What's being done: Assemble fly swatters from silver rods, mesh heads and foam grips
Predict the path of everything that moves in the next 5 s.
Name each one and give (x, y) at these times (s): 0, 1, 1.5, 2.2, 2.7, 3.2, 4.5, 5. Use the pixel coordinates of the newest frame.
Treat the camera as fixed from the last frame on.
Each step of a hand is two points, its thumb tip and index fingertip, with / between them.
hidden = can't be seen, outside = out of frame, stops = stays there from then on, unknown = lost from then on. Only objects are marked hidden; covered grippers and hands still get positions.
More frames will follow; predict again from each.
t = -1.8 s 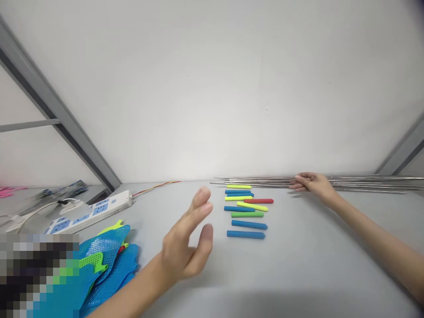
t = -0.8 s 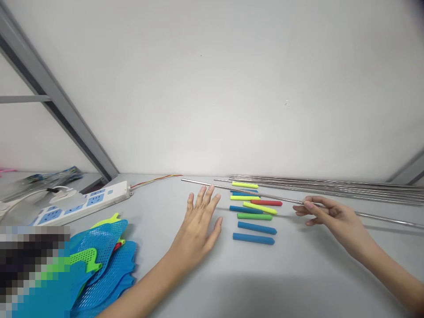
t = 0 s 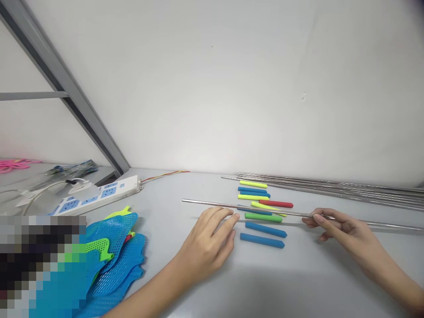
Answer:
silver telescopic rod: (305, 215) (303, 216) (307, 216) (310, 228) (316, 259) (324, 284) (314, 273) (312, 275)
left hand: (229, 234)/(243, 219) (218, 218)/(223, 213) (216, 222)/(226, 218) (215, 228)/(226, 229) (232, 257)/(242, 259) (236, 270)/(248, 277) (244, 260)/(238, 267) (251, 270)/(238, 273)
right hand: (315, 216)/(311, 216) (316, 219)/(313, 217) (321, 218)/(319, 215) (317, 235)/(316, 231) (314, 266)/(304, 256) outside (276, 251)/(287, 301) (277, 254)/(289, 308)

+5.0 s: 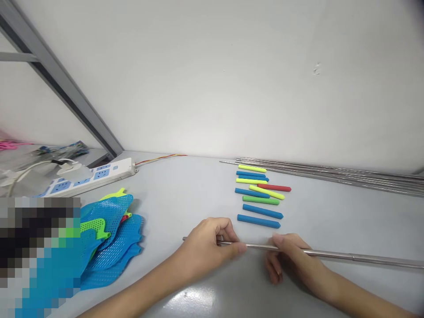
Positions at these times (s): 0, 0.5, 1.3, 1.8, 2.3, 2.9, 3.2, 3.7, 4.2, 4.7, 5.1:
silver telescopic rod: (306, 252) (283, 255) (298, 257) (298, 257) (298, 257) (302, 276) (301, 282) (301, 282) (299, 283) (297, 282) (300, 272)
left hand: (246, 247)/(234, 251) (245, 246)/(235, 247) (238, 230)/(247, 228) (237, 230)/(246, 227) (241, 238)/(247, 232) (248, 259)/(239, 262) (252, 265)/(240, 268) (254, 267)/(243, 272) (254, 271)/(243, 274) (257, 271)/(246, 276) (254, 259)/(242, 253)
right hand: (273, 233)/(281, 280) (271, 236)/(281, 280) (273, 236)/(279, 278) (271, 237)/(280, 279) (271, 238)/(279, 281) (270, 260)/(274, 298) (272, 268)/(274, 303) (271, 270)/(276, 305) (269, 271)/(274, 303) (269, 273)/(276, 306) (268, 257)/(278, 291)

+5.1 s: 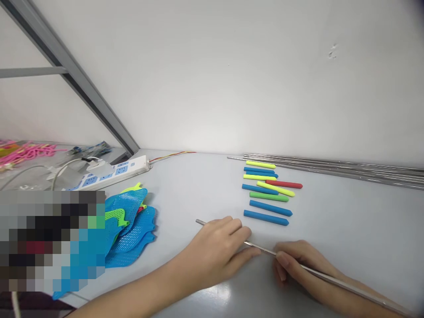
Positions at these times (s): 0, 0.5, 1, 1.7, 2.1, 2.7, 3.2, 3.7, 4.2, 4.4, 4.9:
silver telescopic rod: (307, 269) (316, 248) (316, 244) (316, 257) (318, 257) (317, 258) (318, 258) (319, 257) (319, 250) (319, 250) (308, 248)
left hand: (258, 253)/(247, 247) (235, 219)/(227, 215) (216, 206)/(214, 206) (209, 203)/(212, 213) (208, 204)/(212, 215) (207, 205)/(213, 217) (207, 208)/(215, 220) (207, 211)/(216, 223) (208, 215)/(219, 225) (210, 216)/(220, 226) (213, 219)/(223, 228)
right hand: (273, 252)/(283, 286) (281, 227)/(289, 259) (284, 224)/(292, 257) (279, 234)/(284, 266) (280, 235)/(284, 267) (282, 238)/(287, 271) (282, 238)/(288, 272) (285, 235)/(294, 272) (290, 227)/(296, 267) (289, 227)/(298, 267) (290, 228)/(301, 270)

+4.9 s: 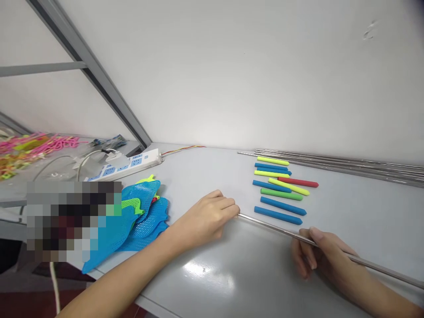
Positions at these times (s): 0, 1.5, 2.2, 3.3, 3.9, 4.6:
silver telescopic rod: (325, 248) (337, 251) (339, 254) (339, 257) (341, 257) (361, 263)
left hand: (224, 212)/(234, 221) (224, 218)/(236, 226) (228, 222)/(240, 232) (230, 227)/(242, 237) (234, 222)/(247, 231) (245, 228)/(239, 230)
right hand: (304, 226)/(316, 269) (309, 225)/(316, 269) (303, 228)/(314, 270) (302, 229)/(311, 274) (296, 233)/(302, 271) (295, 229)/(301, 269)

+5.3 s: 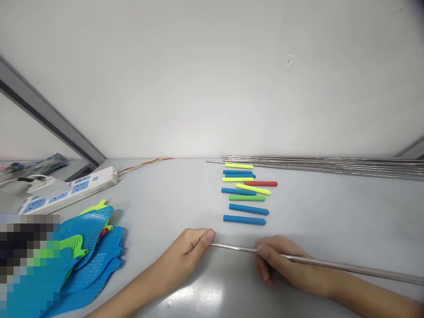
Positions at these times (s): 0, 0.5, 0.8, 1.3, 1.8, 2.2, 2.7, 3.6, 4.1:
silver telescopic rod: (308, 261) (307, 263) (306, 265) (304, 267) (301, 265) (302, 265) (304, 264) (295, 274) (294, 275)
left hand: (215, 233)/(200, 255) (217, 238)/(202, 263) (220, 242)/(204, 267) (216, 235)/(200, 263) (214, 229)/(196, 256) (214, 229)/(197, 254) (218, 237)/(199, 257) (224, 249)/(208, 275) (224, 252)/(208, 275)
right hand: (255, 246)/(267, 283) (254, 257)/(268, 288) (253, 260)/(267, 289) (254, 259)/(264, 291) (254, 258)/(263, 289) (254, 255)/(263, 285) (254, 253)/(264, 285) (252, 267)/(263, 302) (252, 269)/(262, 301)

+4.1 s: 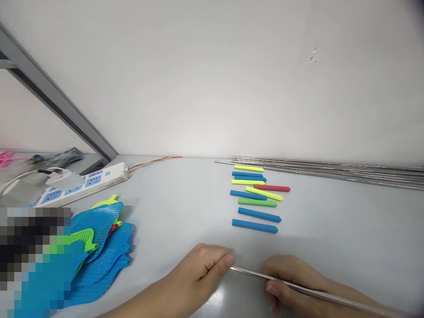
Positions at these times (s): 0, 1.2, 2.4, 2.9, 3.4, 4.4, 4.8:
silver telescopic rod: (311, 292) (314, 288) (318, 278) (319, 279) (319, 280) (291, 293) (287, 297)
left hand: (233, 258)/(216, 281) (230, 254)/(222, 270) (230, 248)/(227, 264) (230, 249)/(227, 262) (231, 248)/(228, 261) (238, 270)/(224, 290) (240, 273)/(228, 294)
right hand: (265, 281)/(273, 315) (269, 281)/(279, 306) (267, 252)/(276, 294) (267, 252)/(274, 294) (267, 252)/(274, 294) (261, 284)/(269, 312) (261, 290)/(254, 309)

